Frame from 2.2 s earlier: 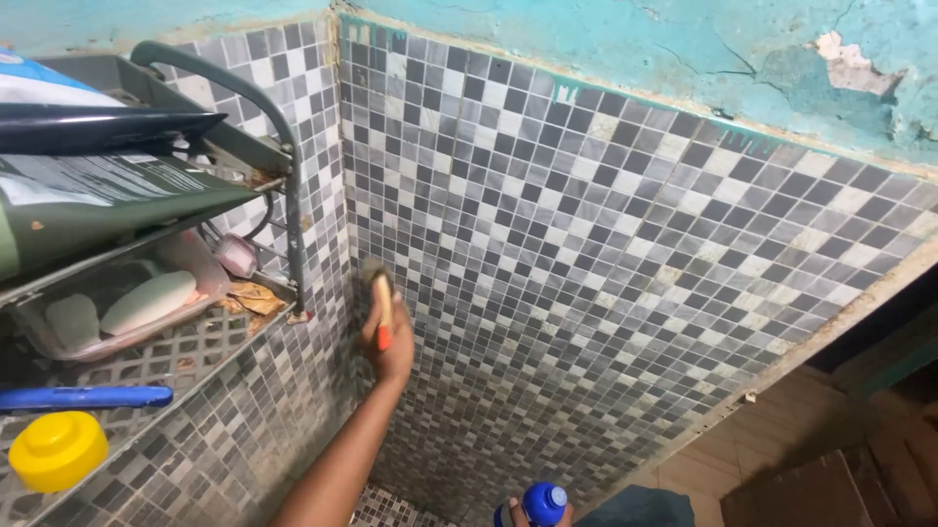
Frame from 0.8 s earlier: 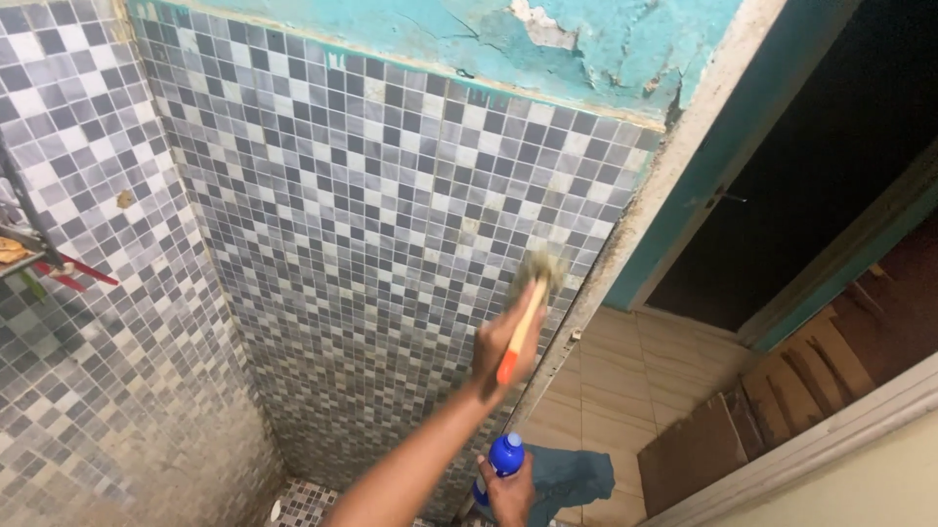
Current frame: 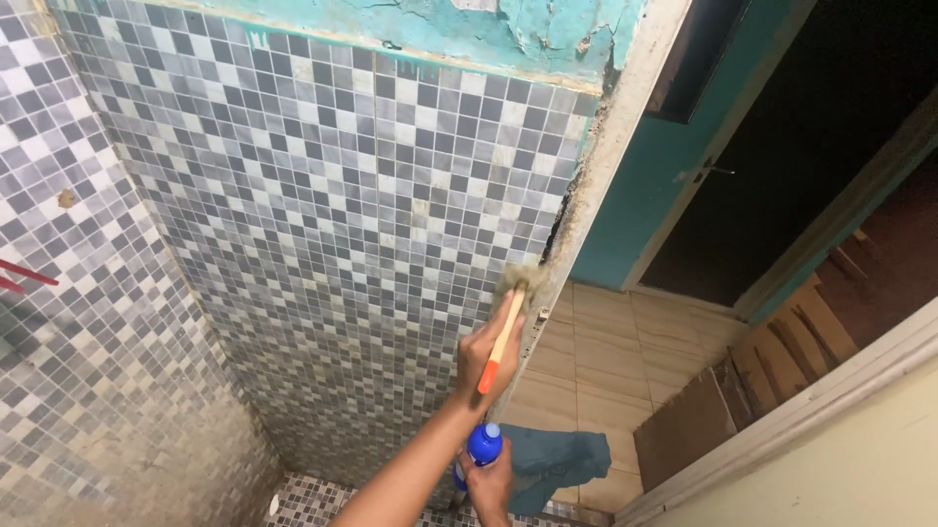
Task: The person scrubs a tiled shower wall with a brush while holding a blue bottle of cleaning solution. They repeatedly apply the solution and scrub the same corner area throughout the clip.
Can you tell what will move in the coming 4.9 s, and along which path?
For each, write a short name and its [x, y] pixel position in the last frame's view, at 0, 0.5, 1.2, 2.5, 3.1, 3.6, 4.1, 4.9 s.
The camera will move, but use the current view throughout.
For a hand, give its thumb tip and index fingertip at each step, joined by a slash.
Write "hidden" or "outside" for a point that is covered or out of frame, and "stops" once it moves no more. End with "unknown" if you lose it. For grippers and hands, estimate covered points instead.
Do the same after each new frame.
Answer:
wooden brush with orange tip: [507, 322] [485, 381] [405, 375] [228, 312] [201, 341] [132, 232] [184, 319] [232, 327]
blue cleaner bottle: [479, 455] [485, 479] [488, 476] [383, 460] [360, 453] [354, 444] [376, 460] [395, 459]
left hand: [520, 327]/[509, 297] [492, 380]/[490, 349] [405, 378]/[401, 355] [238, 307]/[236, 303] [201, 332]/[193, 332] [143, 231]/[128, 216] [190, 310]/[178, 307] [239, 322]/[236, 314]
right hand: [460, 448]/[484, 439] [463, 471]/[493, 463] [463, 468]/[494, 458] [362, 450]/[393, 446] [336, 446]/[371, 437] [334, 436]/[365, 429] [357, 452]/[389, 445] [371, 450]/[404, 451]

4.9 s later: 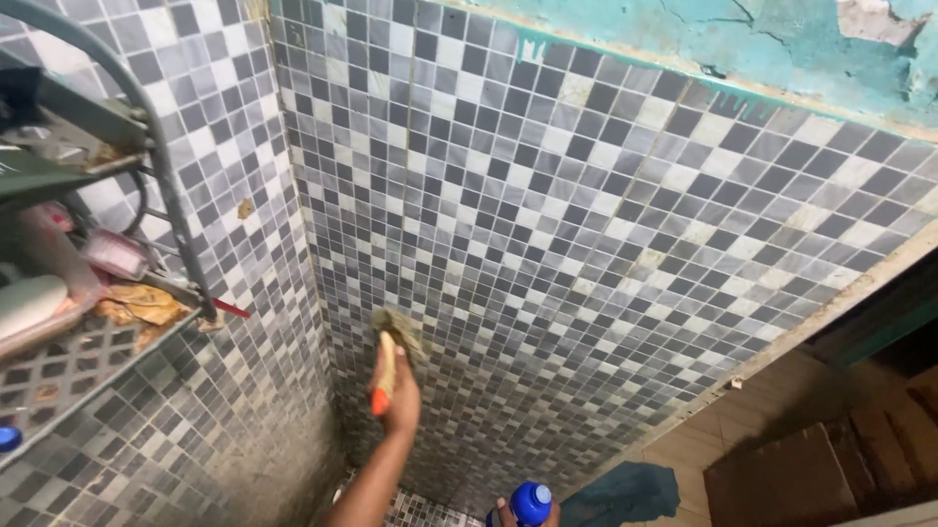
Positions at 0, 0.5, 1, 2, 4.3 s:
wooden brush with orange tip: [390, 356] [507, 398] [444, 379] [437, 407] [358, 354]
blue cleaner bottle: [526, 508] [545, 515] [573, 504] outside [517, 505]
left hand: [400, 353]/[390, 340] [520, 396]/[507, 374] [456, 375]/[446, 368] [448, 398]/[439, 391] [376, 353]/[357, 348]
right hand: [500, 494]/[533, 498] [520, 503]/[552, 501] [549, 496]/[574, 482] [499, 523]/[524, 511] [489, 508]/[531, 487]

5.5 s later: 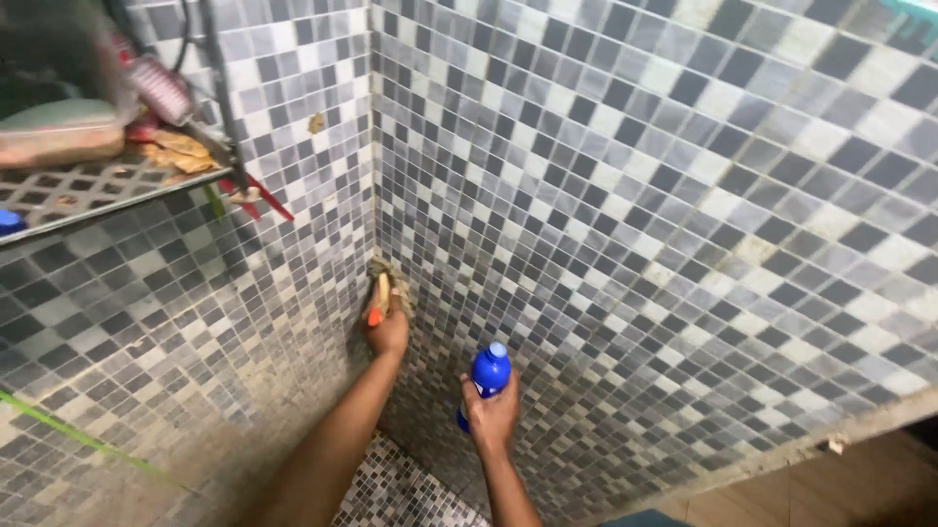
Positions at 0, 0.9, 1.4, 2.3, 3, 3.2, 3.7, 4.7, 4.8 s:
wooden brush with orange tip: [383, 290] [457, 329] [472, 320] [618, 411] [556, 408] [510, 373] [526, 378] [638, 500] [612, 513]
blue cleaner bottle: [485, 385] [455, 377] [468, 394] [434, 362] [418, 341] [417, 336] [420, 347] [465, 381] [463, 388]
left hand: [394, 290]/[378, 279] [479, 388]/[448, 317] [501, 384]/[494, 367] [466, 358]/[466, 324] [446, 342]/[428, 310] [446, 342]/[427, 307] [449, 349]/[427, 318] [483, 384]/[467, 345] [483, 391]/[468, 352]
right hand: [465, 376]/[494, 362] [458, 397]/[473, 351] [507, 385]/[482, 333] [600, 393]/[613, 396] [559, 393]/[560, 398] [515, 365]/[522, 360] [544, 390]/[548, 374] [658, 489]/[665, 494] [634, 507]/[622, 505]

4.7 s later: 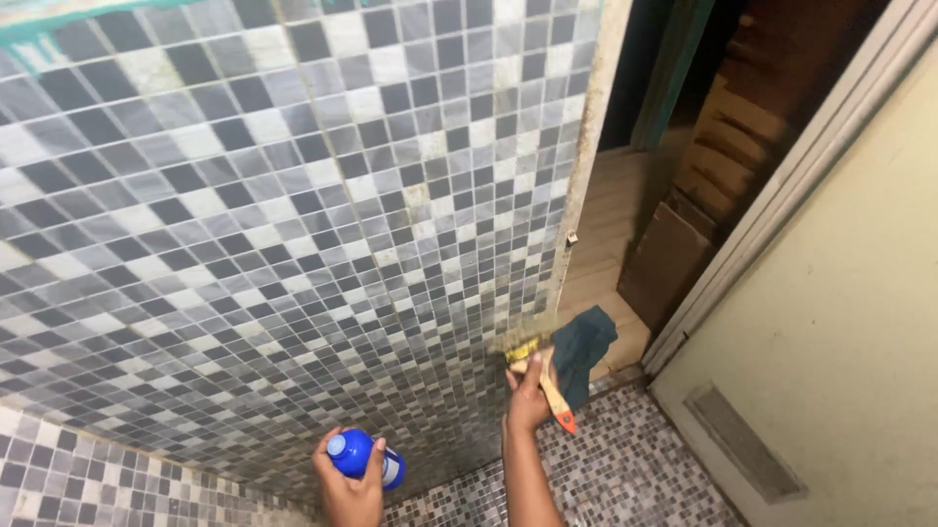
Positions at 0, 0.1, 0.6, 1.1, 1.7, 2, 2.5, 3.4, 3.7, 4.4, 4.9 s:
wooden brush with orange tip: [539, 378] [538, 395] [536, 329] [557, 318] [561, 323] [528, 341] [515, 266] [482, 267] [474, 267] [500, 315] [498, 282]
blue cleaner bottle: [365, 460] [369, 465] [398, 456] [390, 470] [410, 466] [408, 476] [429, 452] [426, 440] [413, 458] [319, 173] [307, 122]
left hand: [379, 445]/[336, 435] [385, 449]/[343, 437] [415, 445]/[377, 426] [409, 458]/[370, 440] [434, 452]/[399, 432] [430, 454]/[402, 436] [449, 435]/[411, 422] [441, 405]/[390, 399] [438, 416]/[380, 405] [353, 155]/[399, 117] [405, 108]/[409, 97]
right hand: [541, 360]/[548, 354] [544, 378]/[539, 383] [532, 330]/[535, 315] [542, 315]/[553, 304] [547, 325]/[553, 325] [525, 344]/[520, 320] [499, 275]/[499, 266] [493, 272]/[476, 280] [478, 271]/[448, 251] [511, 318]/[483, 325] [505, 289]/[485, 280]

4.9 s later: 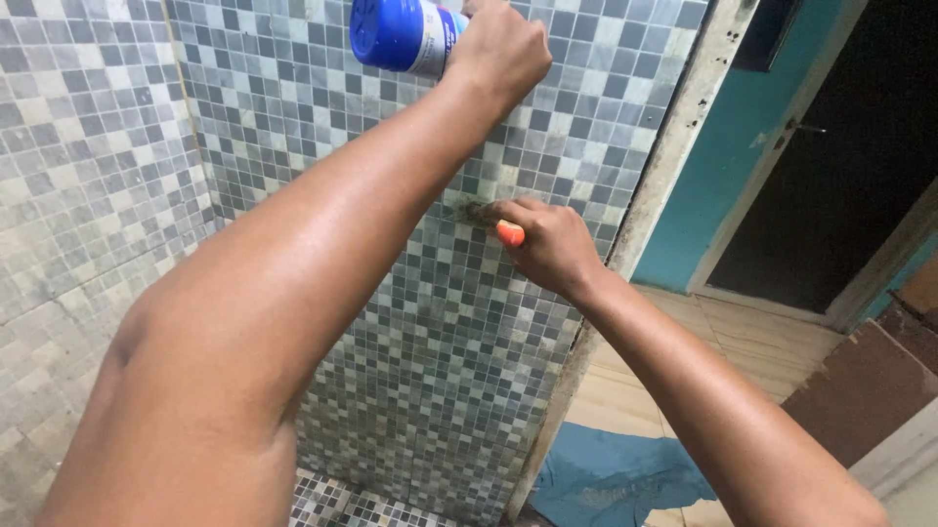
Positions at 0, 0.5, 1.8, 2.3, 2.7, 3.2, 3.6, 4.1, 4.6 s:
wooden brush with orange tip: [498, 220] [491, 225] [459, 242] [447, 277] [439, 302] [462, 323] [482, 340] [472, 278] [620, 134]
blue cleaner bottle: [432, 40] [426, 58] [345, 266] [335, 271] [329, 268] [328, 275] [339, 251] [351, 246] [346, 246]
left hand: [498, 65]/[506, 62] [495, 80]/[495, 68] [375, 241]/[329, 227] [377, 241]/[320, 221] [369, 242]/[317, 223] [367, 247]/[314, 228] [377, 224]/[323, 202] [390, 217]/[337, 195] [386, 217]/[331, 194]
right hand: [501, 228]/[489, 213] [497, 229]/[486, 217] [456, 261]/[433, 235] unknown

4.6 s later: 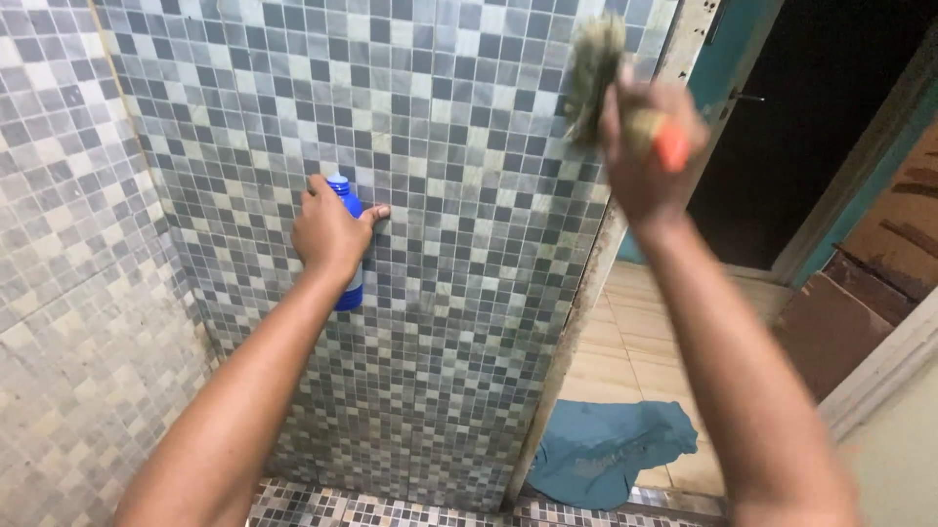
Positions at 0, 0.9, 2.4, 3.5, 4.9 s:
wooden brush with orange tip: [623, 110] [556, 134] [593, 232] [558, 266] [435, 339]
blue cleaner bottle: [344, 243] [340, 240] [401, 245] [392, 258] [339, 302]
left hand: [384, 210]/[324, 189] [386, 205]/[320, 184] [440, 214]/[389, 188] [434, 230]/[382, 204] [367, 279]/[325, 248]
right hand: [592, 113]/[601, 112] [567, 139]/[558, 130] [587, 227]/[594, 233] [563, 249]/[550, 242] [433, 342]/[420, 338]

